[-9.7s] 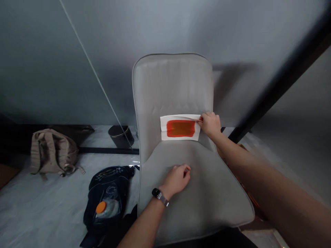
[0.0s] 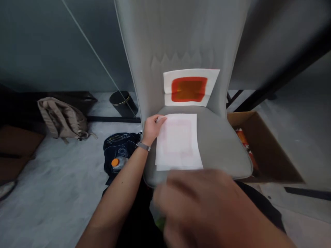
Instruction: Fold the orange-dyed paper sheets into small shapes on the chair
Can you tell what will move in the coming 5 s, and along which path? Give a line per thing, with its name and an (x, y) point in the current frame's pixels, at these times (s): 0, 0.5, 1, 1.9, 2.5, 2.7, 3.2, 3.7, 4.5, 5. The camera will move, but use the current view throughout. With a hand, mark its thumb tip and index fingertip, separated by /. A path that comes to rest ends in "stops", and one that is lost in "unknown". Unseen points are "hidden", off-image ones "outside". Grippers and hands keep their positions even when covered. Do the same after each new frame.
orange-dyed white paper sheet: (177, 141) (186, 129) (177, 120) (163, 141) (179, 140) (182, 141) (178, 139) (178, 142) (177, 143) (179, 148)
orange-dyed white paper sheet: hidden hidden (212, 129) (209, 124) (220, 126) stops
left hand: (168, 119)/(168, 119) (168, 108)/(166, 108) (156, 112)/(154, 112) (144, 126)/(146, 121) (169, 121)/(176, 116) (169, 130)/(178, 125) (192, 155)/(193, 149) (169, 129)/(169, 129) (174, 154)/(173, 135) (176, 150)/(171, 129)

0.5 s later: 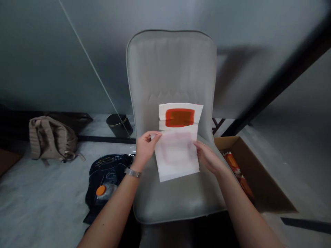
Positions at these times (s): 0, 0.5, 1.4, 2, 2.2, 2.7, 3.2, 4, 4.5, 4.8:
orange-dyed white paper sheet: (176, 154) (168, 145) (155, 166) (170, 165) (172, 167) (169, 165) (169, 167) (168, 169) (170, 173) (174, 181)
left hand: (160, 135)/(158, 134) (149, 137)/(147, 136) (137, 150)/(139, 145) (161, 146)/(167, 142) (160, 156)/(169, 150) (182, 182)/(182, 176) (160, 154)/(161, 153) (165, 181)/(164, 160) (167, 176)/(163, 153) (166, 174)/(168, 163)
right hand: (193, 143)/(188, 142) (204, 148)/(206, 143) (191, 166)/(192, 152) (186, 149)/(185, 149) (188, 154)/(185, 154) (188, 161)/(179, 156) (184, 169)/(176, 167) (177, 178)/(173, 176) (173, 173)/(171, 156) (171, 176)/(171, 163)

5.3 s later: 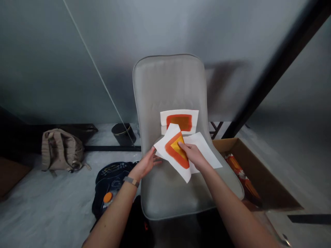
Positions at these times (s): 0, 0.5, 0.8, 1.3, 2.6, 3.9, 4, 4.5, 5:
orange-dyed white paper sheet: (174, 151) (174, 145) (176, 148) (173, 154) (178, 164) (179, 164) (180, 164) (177, 164) (175, 165)
left hand: (153, 145)/(160, 144) (156, 147)/(157, 143) (161, 154)/(161, 150) (160, 154)/(159, 145) (175, 163)/(175, 156) (177, 166)/(174, 155) (178, 166)/(175, 156) (179, 162)/(176, 154) (182, 163)/(177, 154)
right hand: (178, 142)/(177, 149) (194, 136)/(179, 140) (196, 137)/(178, 137) (190, 139)/(173, 147) (192, 138)/(175, 143) (190, 137)/(179, 138) (191, 138)/(179, 137) (188, 140)/(180, 137) (184, 143)/(182, 137)

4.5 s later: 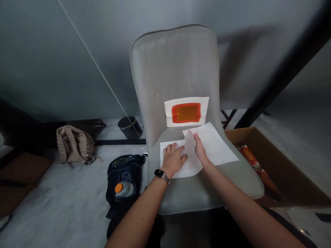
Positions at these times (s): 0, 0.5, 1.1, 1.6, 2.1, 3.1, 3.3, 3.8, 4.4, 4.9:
orange-dyed white paper sheet: (185, 158) (183, 159) (178, 162) (173, 162) stops
left hand: (186, 155)/(184, 147) (190, 156)/(184, 147) (172, 150)/(173, 143) (161, 156)/(162, 149) (168, 161)/(166, 150) (163, 157)/(164, 149) stops
right hand: (196, 132)/(187, 128) (192, 135)/(189, 128) (180, 142)/(180, 131) (163, 153)/(164, 142) (167, 154)/(163, 146) (166, 158)/(167, 148) (166, 157)/(167, 148) (168, 155)/(166, 148) unknown

